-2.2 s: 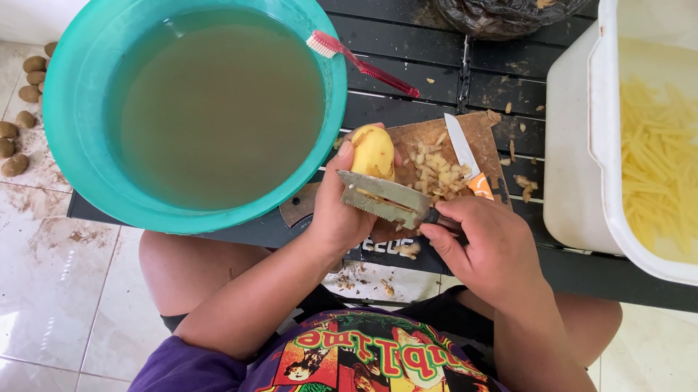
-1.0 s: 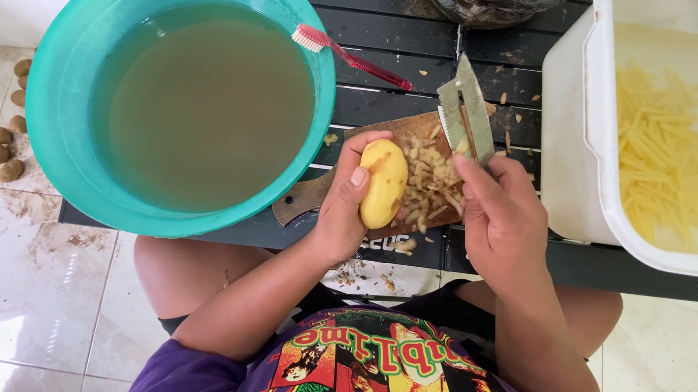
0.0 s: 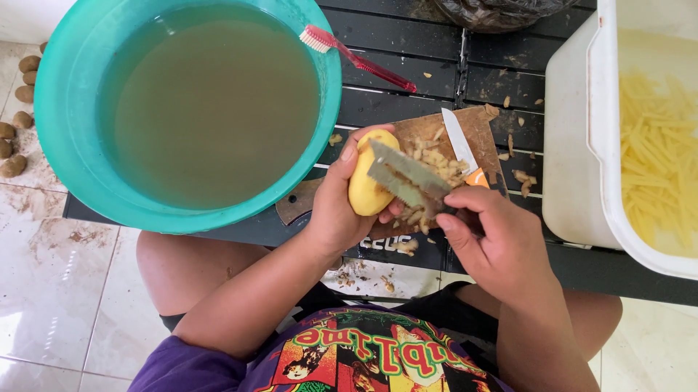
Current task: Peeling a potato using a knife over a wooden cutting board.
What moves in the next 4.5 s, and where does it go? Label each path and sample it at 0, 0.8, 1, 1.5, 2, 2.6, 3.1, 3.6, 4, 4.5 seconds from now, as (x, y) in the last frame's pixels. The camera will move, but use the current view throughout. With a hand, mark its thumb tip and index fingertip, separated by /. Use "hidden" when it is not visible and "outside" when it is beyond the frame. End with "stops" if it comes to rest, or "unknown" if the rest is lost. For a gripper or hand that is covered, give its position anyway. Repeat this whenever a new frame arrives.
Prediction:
peeled yellow potato: (371, 173) (396, 211) (406, 214) (391, 187) (375, 159) (398, 191) (386, 180) (373, 161) (378, 167) (386, 184)
metal peeler knife with dark handle: (423, 186) (425, 179) (438, 166) (479, 130) (405, 204) (443, 158) (467, 138) (404, 210) (401, 200) (446, 144)
left hand: (356, 145)/(390, 136) (387, 184)/(406, 151) (395, 196)/(423, 171) (371, 169)/(402, 145) (349, 148)/(383, 133) (376, 168)/(402, 148) (365, 158)/(394, 140) (351, 142)/(398, 154) (356, 147)/(390, 143) (371, 162)/(397, 153)
right hand: (446, 221)/(455, 201) (446, 220)/(457, 200) (456, 211)/(469, 194) (486, 186)/(479, 152) (424, 226)/(432, 210) (456, 196)/(469, 168) (472, 193)/(458, 162) (418, 239)/(434, 217) (411, 231)/(427, 215) (460, 197)/(465, 165)

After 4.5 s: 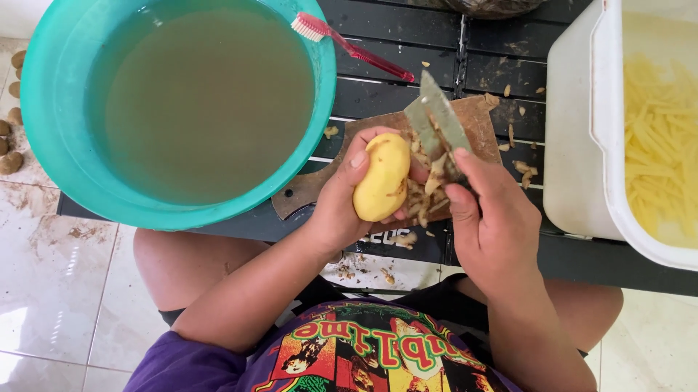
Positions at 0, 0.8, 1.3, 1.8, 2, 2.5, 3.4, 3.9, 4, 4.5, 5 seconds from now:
peeled yellow potato: (382, 177) (364, 151) (370, 159) (396, 198) (385, 183) (365, 160) (387, 176) (374, 177) (386, 197) (380, 172) (371, 166)
metal peeler knife with dark handle: (443, 135) (401, 196) (403, 190) (423, 143) (452, 113) (411, 182) (402, 177) (402, 184) (411, 169) (460, 121) (410, 185)
left hand: (365, 155)/(392, 145) (337, 135)/(378, 116) (348, 146)/(382, 121) (382, 186)/(411, 152) (371, 165)/(409, 142) (338, 142)/(371, 117) (365, 171)/(392, 123) (363, 164)/(388, 125) (371, 176)/(406, 137) (363, 154)/(390, 127) (352, 148)/(383, 119)
right hand: (457, 190)/(463, 157) (420, 226)/(434, 207) (419, 222)/(434, 204) (441, 193)/(456, 173) (460, 174)/(453, 143) (434, 216)/(445, 195) (415, 208)/(431, 194) (419, 216)/(432, 200) (428, 207)/(443, 191) (479, 184)/(446, 157) (432, 217)/(442, 202)

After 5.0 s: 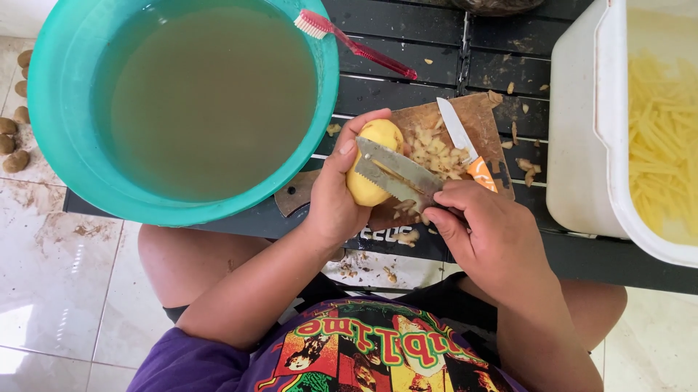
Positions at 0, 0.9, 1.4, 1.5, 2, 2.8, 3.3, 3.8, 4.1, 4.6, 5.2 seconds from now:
peeled yellow potato: (374, 162) (384, 167) (379, 159) (382, 160) (391, 161) (393, 166) (399, 167) (402, 172) (414, 186) (389, 170) (243, 90)
metal peeler knife with dark handle: (413, 182) (463, 114) (466, 136) (467, 135) (429, 182) (446, 170) (450, 180) (436, 177) (472, 133) (475, 117) (432, 149)
left hand: (355, 144)/(386, 115) (369, 150)/(394, 123) (392, 174)/(383, 122) (403, 185)/(384, 125) (402, 197)/(389, 124) (419, 193)/(399, 121) (414, 197)/(407, 127) (418, 202)/(412, 129) (420, 221)/(426, 150) (407, 204)/(400, 131) (265, 124)/(251, 65)
right hand: (434, 214)/(445, 198) (470, 176)/(459, 151) (479, 182)/(493, 168) (479, 181)/(494, 168) (448, 209)/(463, 193) (459, 198)/(476, 182) (462, 211)/(482, 189) (444, 205)/(467, 193) (477, 179)/(499, 162) (484, 175)/(487, 138) (449, 180)/(453, 167)

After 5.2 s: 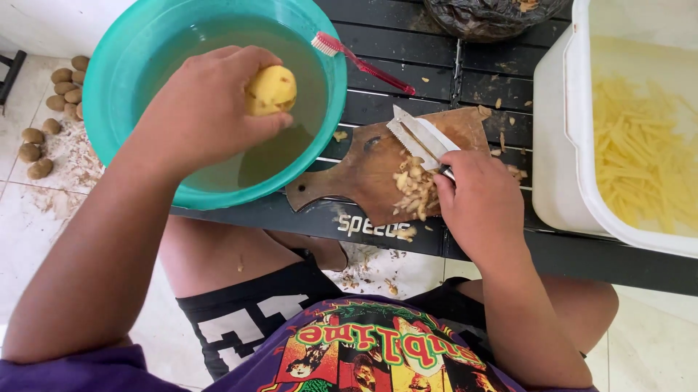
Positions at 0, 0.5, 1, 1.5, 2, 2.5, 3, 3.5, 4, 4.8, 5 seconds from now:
peeled yellow potato: (269, 91) (277, 113) (278, 112) (265, 79) (265, 92) (266, 77) (255, 65) (247, 65) (293, 93) (373, 132) (381, 140)
metal peeler knife with dark handle: (425, 150) (425, 150) (426, 153) (436, 147) (437, 145) (439, 146) (429, 151) (428, 151) (439, 134) (446, 136) (452, 128)
left hand: (285, 119)/(277, 73) (269, 131)/(288, 102) (266, 126)/(291, 99) (261, 108)/(264, 60) (255, 122)/(279, 63) (268, 112)/(269, 53) (227, 49)/(274, 35) (219, 37)/(246, 29) (287, 90)/(305, 52) (354, 110)/(388, 99) (360, 116)/(390, 101)
right hand: (440, 178)/(444, 166) (441, 180)/(445, 163) (441, 183)/(445, 165) (452, 182)/(456, 161) (452, 181)/(457, 158) (455, 182)/(461, 160) (444, 184)/(454, 170) (441, 183)/(452, 168) (455, 171)/(460, 157) (461, 170)/(469, 157) (467, 165)/(478, 151)

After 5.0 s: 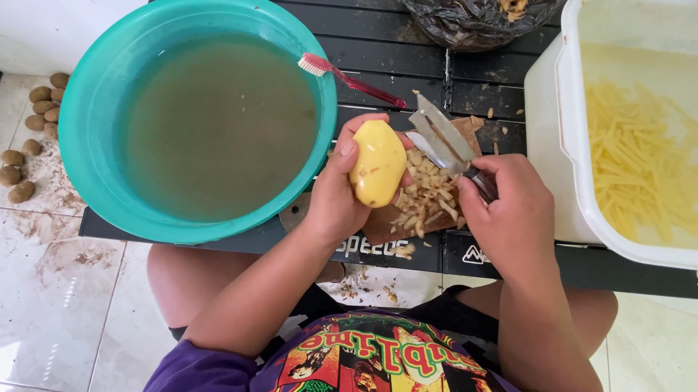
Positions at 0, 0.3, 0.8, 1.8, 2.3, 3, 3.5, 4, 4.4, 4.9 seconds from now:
peeled yellow potato: (377, 163) (390, 161) (412, 168) (383, 153) (392, 173) (365, 175) (372, 179) stops
metal peeler knife with dark handle: (449, 144) (459, 138) (501, 134) (411, 186) (462, 137) (436, 149) (454, 126) (447, 128) (454, 129) (425, 144)
left hand: (355, 141)/(385, 122) (376, 156)/(379, 132) (408, 183)/(381, 151) (342, 142)/(375, 114) (359, 153)/(397, 128) (344, 152)/(380, 134) (379, 180)/(376, 141) (360, 172)/(377, 137) (371, 169)/(383, 139) (355, 155)/(384, 139)
right hand: (466, 181)/(477, 167) (472, 176)/(486, 163) (488, 188)/(499, 168) (425, 213)/(425, 196) (470, 171)/(481, 156) (444, 174)/(458, 152) (476, 141)/(478, 125) (454, 159)/(467, 159) (468, 154)/(481, 136) (455, 175)/(454, 157)

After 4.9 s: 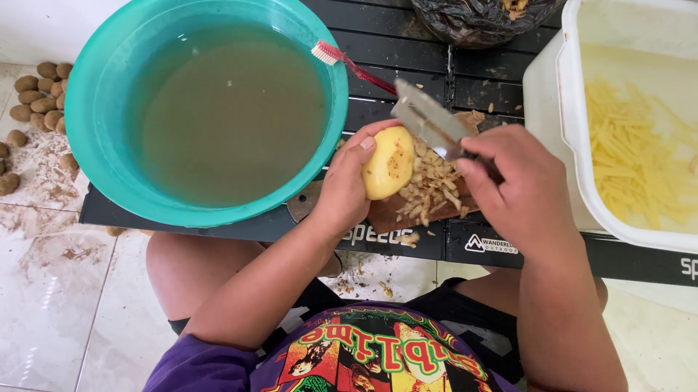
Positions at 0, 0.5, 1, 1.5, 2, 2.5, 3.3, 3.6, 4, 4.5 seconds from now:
peeled yellow potato: (387, 163) (390, 168) (402, 177) (386, 167) (396, 179) (398, 174) (397, 173) (398, 173) (394, 169) (385, 164)
metal peeler knife with dark handle: (440, 131) (424, 168) (439, 127) (428, 169) (426, 142) (478, 100) (507, 95) (508, 94) (486, 106) (460, 116)
left hand: (370, 141)/(396, 127) (375, 140)/(403, 131) (391, 155)/(414, 143) (372, 139)/(399, 128) (382, 155)/(400, 150) (384, 155)/(407, 138) (383, 155)/(404, 137) (383, 154)/(404, 137) (380, 150)/(400, 135) (368, 147)/(386, 124)
right hand: (468, 161)/(467, 144) (446, 191)/(441, 178) (456, 156)/(456, 151) (451, 197)/(449, 182) (441, 177)/(441, 167) (488, 153)/(466, 126) (505, 159)/(514, 93) (511, 158)/(482, 112) (495, 146)/(514, 98) (480, 145)/(484, 127)

